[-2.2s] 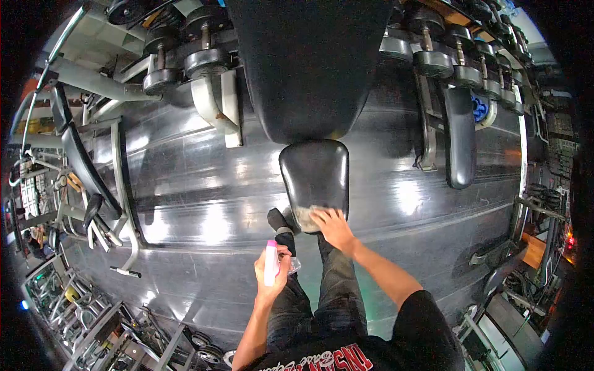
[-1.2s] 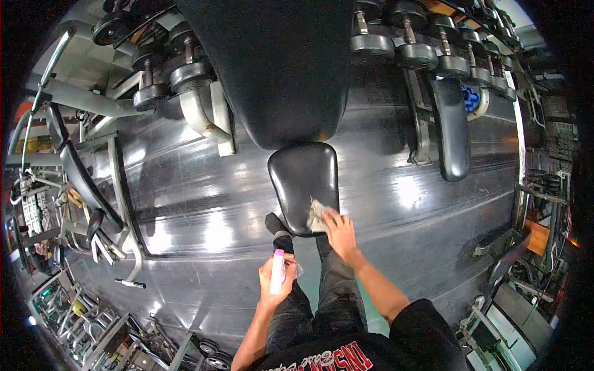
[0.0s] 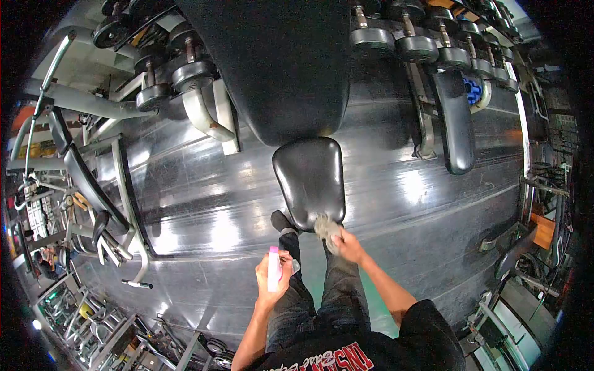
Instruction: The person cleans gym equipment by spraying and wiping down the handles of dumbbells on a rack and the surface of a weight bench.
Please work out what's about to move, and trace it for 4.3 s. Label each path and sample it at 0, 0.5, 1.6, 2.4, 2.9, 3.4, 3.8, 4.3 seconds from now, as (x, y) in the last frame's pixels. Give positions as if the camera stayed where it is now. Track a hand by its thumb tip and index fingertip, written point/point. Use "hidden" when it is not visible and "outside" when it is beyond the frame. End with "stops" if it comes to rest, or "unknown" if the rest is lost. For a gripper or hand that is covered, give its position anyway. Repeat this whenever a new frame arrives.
spray bottle with pink nozzle: (278, 268) (271, 270) (270, 268) (242, 296) (268, 309) (388, 325) (444, 318) (499, 213)
grey cleaning cloth: (328, 231) (297, 183) (306, 214) (298, 224) (370, 226) (443, 266) (496, 259) (513, 166)
left hand: (287, 259)/(285, 252) (281, 260)/(278, 255) (281, 260)/(280, 254) (257, 289)/(255, 283) (282, 301)/(280, 295) (405, 313)/(406, 308) (460, 307)/(464, 298) (509, 203)/(509, 186)
right hand: (333, 233)/(332, 223) (308, 192)/(300, 180) (320, 219)/(311, 206) (309, 231)/(299, 221) (372, 232)/(372, 220) (461, 265)/(443, 254) (509, 263)/(498, 244) (530, 167)/(512, 146)

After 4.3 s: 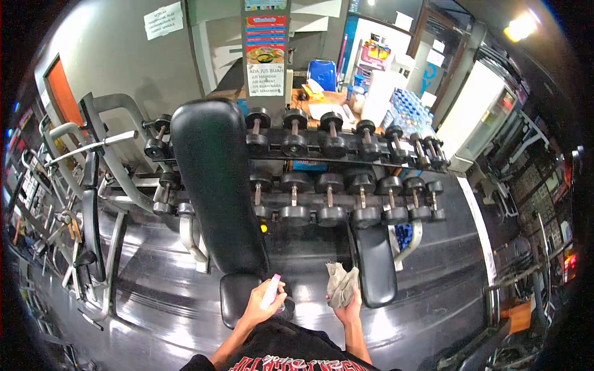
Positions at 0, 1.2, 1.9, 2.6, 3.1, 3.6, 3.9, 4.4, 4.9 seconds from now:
spray bottle with pink nozzle: (273, 294) (279, 140) (261, 109) (258, 115) (258, 133) stops
grey cleaning cloth: (341, 284) (316, 152) (301, 121) (277, 108) (246, 116) (242, 126) (251, 110) (270, 122) (248, 104)
left hand: (284, 292)/(282, 284) (288, 137)/(281, 131) (266, 101)/(262, 104) (261, 108)/(259, 111) (261, 127)/(257, 128) stops
right hand: (356, 282)/(345, 272) (324, 142)/(312, 146) (308, 114)/(301, 119) (276, 108)/(275, 110) (243, 118)/(241, 117) (243, 124)/(244, 122) (259, 113)/(251, 106) (273, 123)/(273, 115) (255, 104)/(250, 100)

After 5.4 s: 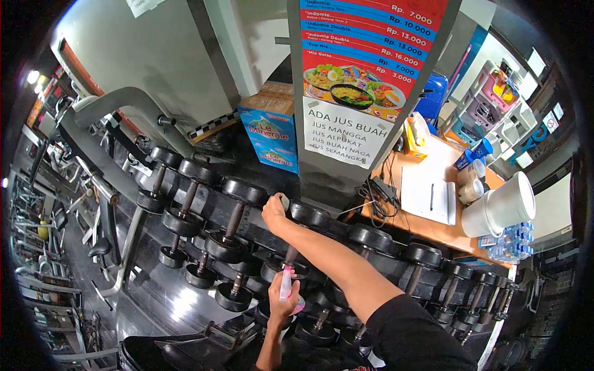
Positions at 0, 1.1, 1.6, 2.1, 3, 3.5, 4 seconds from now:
spray bottle with pink nozzle: (288, 289) (290, 292) (292, 286) (292, 276) (293, 280) (293, 279) (292, 272)
grey cleaning cloth: (281, 201) (325, 253) (344, 226) (287, 200) (323, 220) (337, 222) (322, 198)
left hand: (297, 280)/(293, 272) (298, 281)/(296, 276) (302, 274)/(299, 269) (302, 264)/(299, 260) (304, 268)/(302, 264) (305, 268)/(302, 264) (305, 262)/(303, 257)
right hand: (276, 216)/(276, 211) (334, 257)/(332, 241) (344, 226)/(344, 215) (275, 215)/(277, 210) (332, 232)/(334, 207) (338, 220)/(339, 215) (321, 200)/(328, 198)

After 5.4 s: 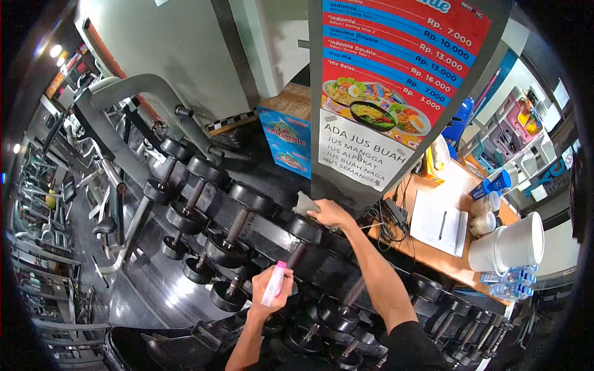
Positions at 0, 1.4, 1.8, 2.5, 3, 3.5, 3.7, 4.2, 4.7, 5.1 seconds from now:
spray bottle with pink nozzle: (276, 285) (255, 305) (258, 305) (262, 311) (264, 313) (267, 317) (272, 325) (281, 325) (282, 324) (281, 336)
grey cleaning cloth: (306, 205) (317, 279) (321, 251) (279, 235) (307, 247) (366, 284) (360, 299) (346, 305) (358, 322) (354, 338)
left hand: (290, 277)/(289, 273) (271, 295)/(267, 293) (273, 294)/(268, 290) (275, 298)/(270, 297) (274, 298)/(272, 297) (283, 309)/(276, 307) (289, 322)/(281, 315) (293, 322)/(287, 318) (293, 317)/(285, 316) (293, 331)/(285, 328)
right hand: (307, 211)/(311, 207) (326, 268)/(319, 265) (329, 243)/(327, 242) (283, 230)/(278, 222) (314, 245)/(305, 235) (375, 286)/(371, 272) (370, 300)/(364, 288) (355, 308)/(348, 297) (368, 325)/(362, 313) (365, 342)/(359, 330)

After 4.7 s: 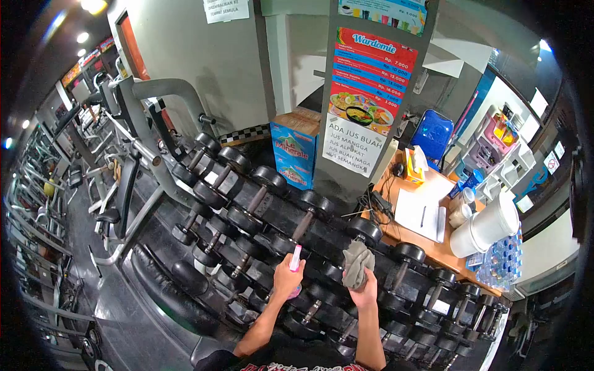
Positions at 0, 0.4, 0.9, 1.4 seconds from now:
spray bottle with pink nozzle: (294, 267) (294, 274) (283, 297) (276, 295)
grey cleaning cloth: (357, 264) (355, 278) (334, 291) (320, 284)
left hand: (304, 258)/(297, 260) (305, 266)/(297, 267) (296, 293)/(288, 292) (291, 293)/(284, 290)
right hand: (366, 265)/(360, 257) (366, 280)/(359, 271) (343, 294)/(337, 284) (334, 283)/(326, 273)

